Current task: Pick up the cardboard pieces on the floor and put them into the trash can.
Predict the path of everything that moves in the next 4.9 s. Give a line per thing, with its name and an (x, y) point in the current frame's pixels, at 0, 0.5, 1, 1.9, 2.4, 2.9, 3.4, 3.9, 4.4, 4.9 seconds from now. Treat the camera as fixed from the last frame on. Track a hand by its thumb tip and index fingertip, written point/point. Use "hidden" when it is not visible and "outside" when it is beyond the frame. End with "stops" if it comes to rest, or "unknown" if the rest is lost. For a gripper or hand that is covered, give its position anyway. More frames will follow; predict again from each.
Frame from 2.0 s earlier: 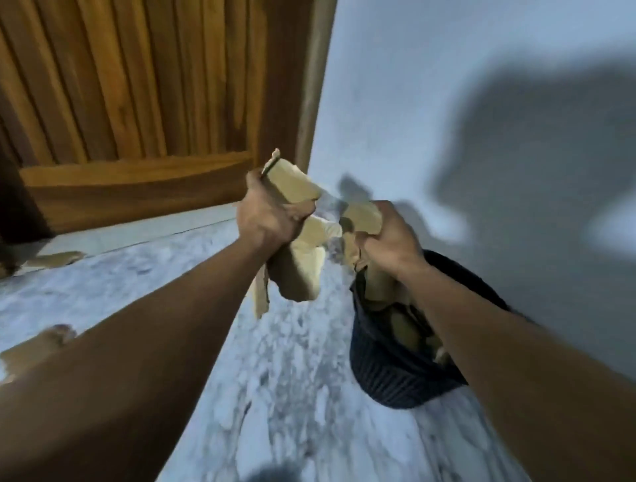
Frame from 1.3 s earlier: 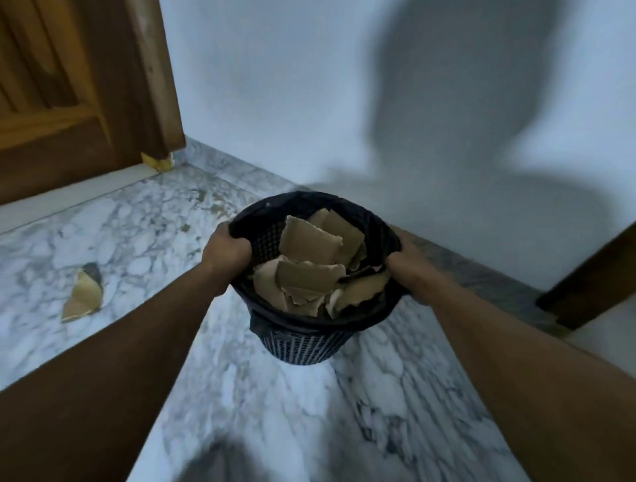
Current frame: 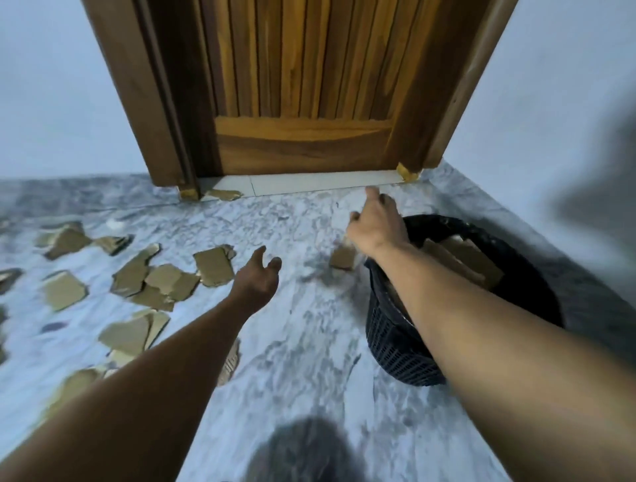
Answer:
cardboard bunch with black print: (157, 281) (157, 281) (139, 267) (140, 257) (84, 265) (62, 314) (66, 365) (64, 428) (89, 422) (127, 433)
bunch of flat cardboard scraps: (214, 265) (214, 265) (214, 265) (190, 248) (140, 266) (145, 315) (174, 372) (159, 401) (161, 398) (201, 377)
left hand: (277, 258)/(263, 250) (206, 277)/(174, 261) (198, 248)/(168, 241) (162, 245)/(130, 219) (108, 252)/(74, 225) (75, 296)/(60, 286) (105, 346)/(68, 334) (98, 463)/(68, 387) (101, 455)/(74, 382) (120, 442)/(97, 400)
right hand: (353, 211)/(367, 192) (318, 241)/(341, 233) (225, 198)/(242, 185) (164, 223)/(179, 206) (111, 269)/(116, 232) (109, 316)/(127, 294) (128, 372)/(138, 331) (127, 440)/(140, 356) (143, 428)/(171, 367) (180, 387)/(201, 326)

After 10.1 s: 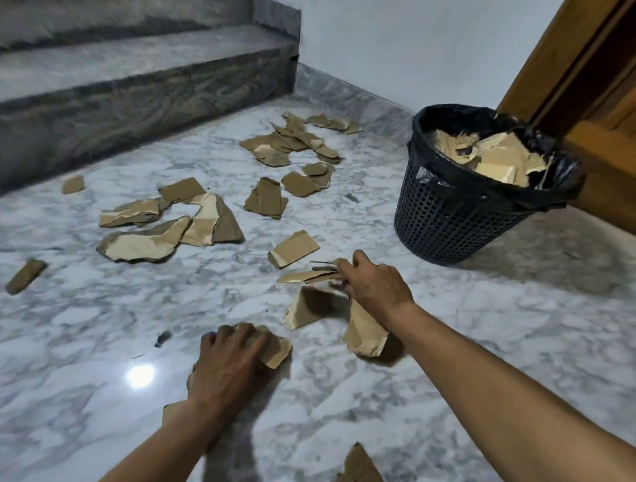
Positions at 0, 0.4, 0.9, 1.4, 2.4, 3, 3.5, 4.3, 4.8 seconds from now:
small stack of cardboard scraps: (263, 350) (251, 336) (453, 86) (472, 155) hidden hidden hidden hidden hidden
bunch of torn cardboard scraps: (353, 303) (378, 277) (564, 70) hidden hidden hidden hidden hidden hidden
bunch of pale cardboard scraps: (207, 221) (207, 221) (207, 221) (207, 221) (207, 221) (204, 211) (186, 197) (167, 200) (193, 178)
bunch of tan cardboard scraps: hidden hidden hidden hidden (334, 340) (249, 240) (246, 212) (230, 236) (268, 188)
left hand: (272, 367)/(265, 342) (261, 352)/(257, 329) (473, 37)/(434, 25) (420, 211)/(391, 177) (300, 295)/(266, 255) (212, 209)/(185, 192) (212, 203)/(175, 184) (193, 207)/(169, 196) (173, 196)/(185, 180)
right hand: (350, 280)/(346, 265) (369, 242)/(369, 227) (588, 39)/(595, 39) (481, 176)/(501, 141) (325, 343)/(353, 281) (227, 240)/(240, 201) (229, 210)/(226, 166) (226, 247)/(229, 219) (273, 198)/(272, 177)

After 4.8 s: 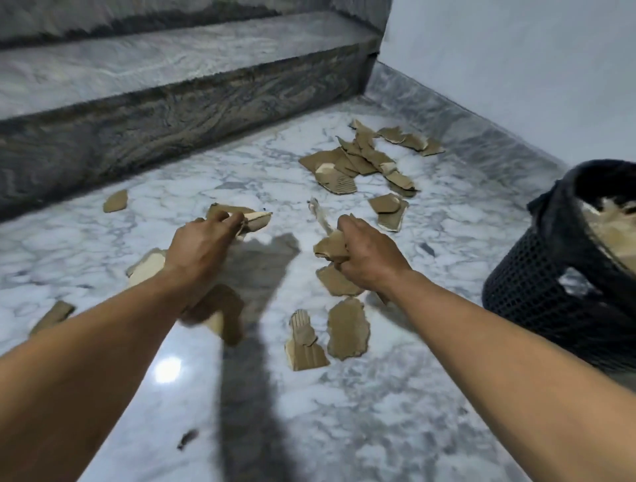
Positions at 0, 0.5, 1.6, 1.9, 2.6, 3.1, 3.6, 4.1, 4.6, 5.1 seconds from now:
black mesh trash can: (571, 273) (571, 273) (583, 283) (533, 305) stops
bunch of pale cardboard scraps: (243, 221) outside (616, 227) (616, 227) (616, 227) hidden hidden hidden hidden hidden
bunch of tan cardboard scraps: (333, 244) outside outside outside outside hidden hidden hidden hidden hidden
bunch of ribbed cardboard scraps: hidden hidden hidden hidden (213, 310) (213, 305) (158, 292) (154, 286) (185, 310) (446, 153)
stack of brown cardboard scraps: hidden hidden outside outside (450, 344) (342, 277) (268, 251) (250, 247) (289, 295) outside
left hand: (219, 244)/(234, 224) outside outside/(605, 154) (478, 283)/(468, 249) (382, 343)/(380, 322) (237, 301)/(218, 277) (188, 289)/(159, 271) (188, 274)/(148, 275) (196, 286)/(164, 290) (456, 106)/(423, 109)
right hand: (340, 262)/(342, 237) outside outside outside (394, 341)/(433, 318) (294, 300)/(323, 264) (225, 266)/(238, 224) (208, 242)/(241, 222) (261, 270)/(297, 260) (561, 106)/(617, 105)

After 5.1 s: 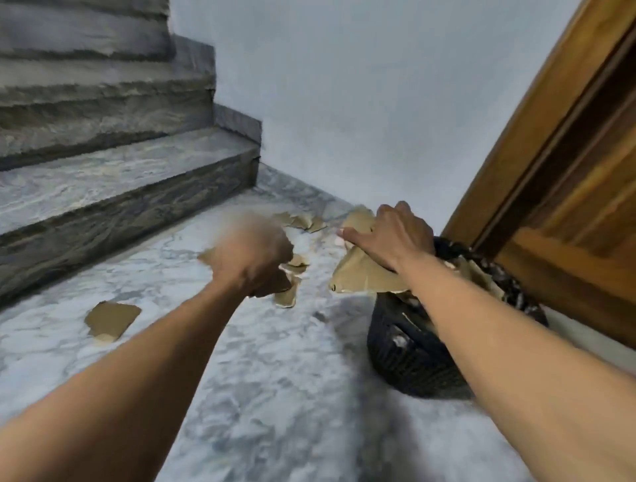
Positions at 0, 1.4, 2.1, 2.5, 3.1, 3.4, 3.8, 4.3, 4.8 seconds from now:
bunch of corrugated cardboard scraps: (228, 267) (228, 267) (228, 267) (228, 267) (222, 257) (214, 258) (215, 262) (211, 267) (213, 278)
bunch of corrugated cardboard scraps: (280, 290) (280, 290) (280, 290) (280, 290) (280, 290) (281, 290) (286, 311) (261, 296) (248, 309)
left hand: (280, 233)/(261, 235) outside (26, 349)/outside (151, 283)/(133, 273) (230, 255)/(214, 241) (214, 255)/(215, 240) (233, 265)/(206, 244) (229, 269)/(202, 269) (227, 290)/(202, 277)
right hand: (340, 229)/(378, 218) (153, 279)/(184, 258) (123, 317)/(118, 306) (186, 295)/(217, 257) (236, 268)/(249, 237) (243, 270)/(246, 260) (249, 296)/(273, 277) (249, 281)/(263, 273) (241, 295)/(265, 279)

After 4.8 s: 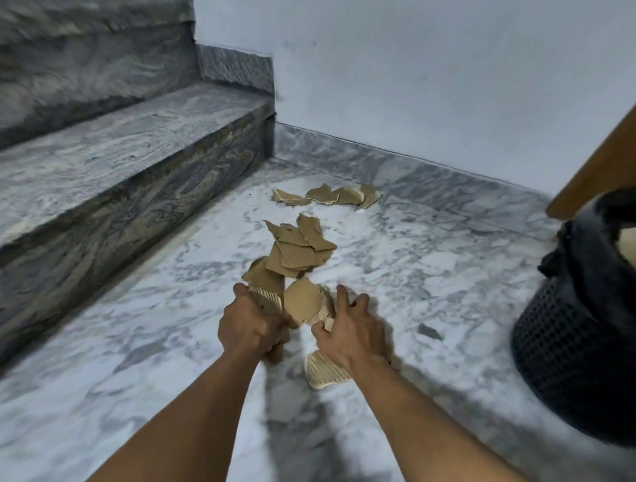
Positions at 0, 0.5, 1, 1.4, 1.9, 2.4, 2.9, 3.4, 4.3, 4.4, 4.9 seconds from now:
bunch of corrugated cardboard scraps: (265, 298) (255, 315) (307, 241) outside outside outside hidden hidden hidden hidden hidden
bunch of corrugated cardboard scraps: (323, 333) (308, 342) (433, 291) outside outside outside hidden hidden hidden hidden hidden
pile of jagged cardboard scraps: (300, 245) (300, 245) (300, 245) (300, 245) (300, 245) (300, 245) (306, 247) (297, 224) (310, 247) (311, 261) (327, 306)
left hand: (294, 315)/(251, 300) (276, 339)/(249, 317) (329, 272)/(310, 246) outside outside (303, 351)/(269, 311) (297, 267)/(266, 238) (294, 239)/(279, 226) (291, 249)/(286, 233) (291, 258)/(289, 244) (318, 288)/(294, 263)
right hand: (317, 319)/(342, 287) (295, 314)/(312, 305) (429, 248)/(450, 261) outside outside (386, 265)/(407, 233) (310, 263)/(312, 243) (334, 191)/(351, 183) (299, 261)/(312, 235) (304, 274)/(319, 249) (328, 295)/(339, 266)

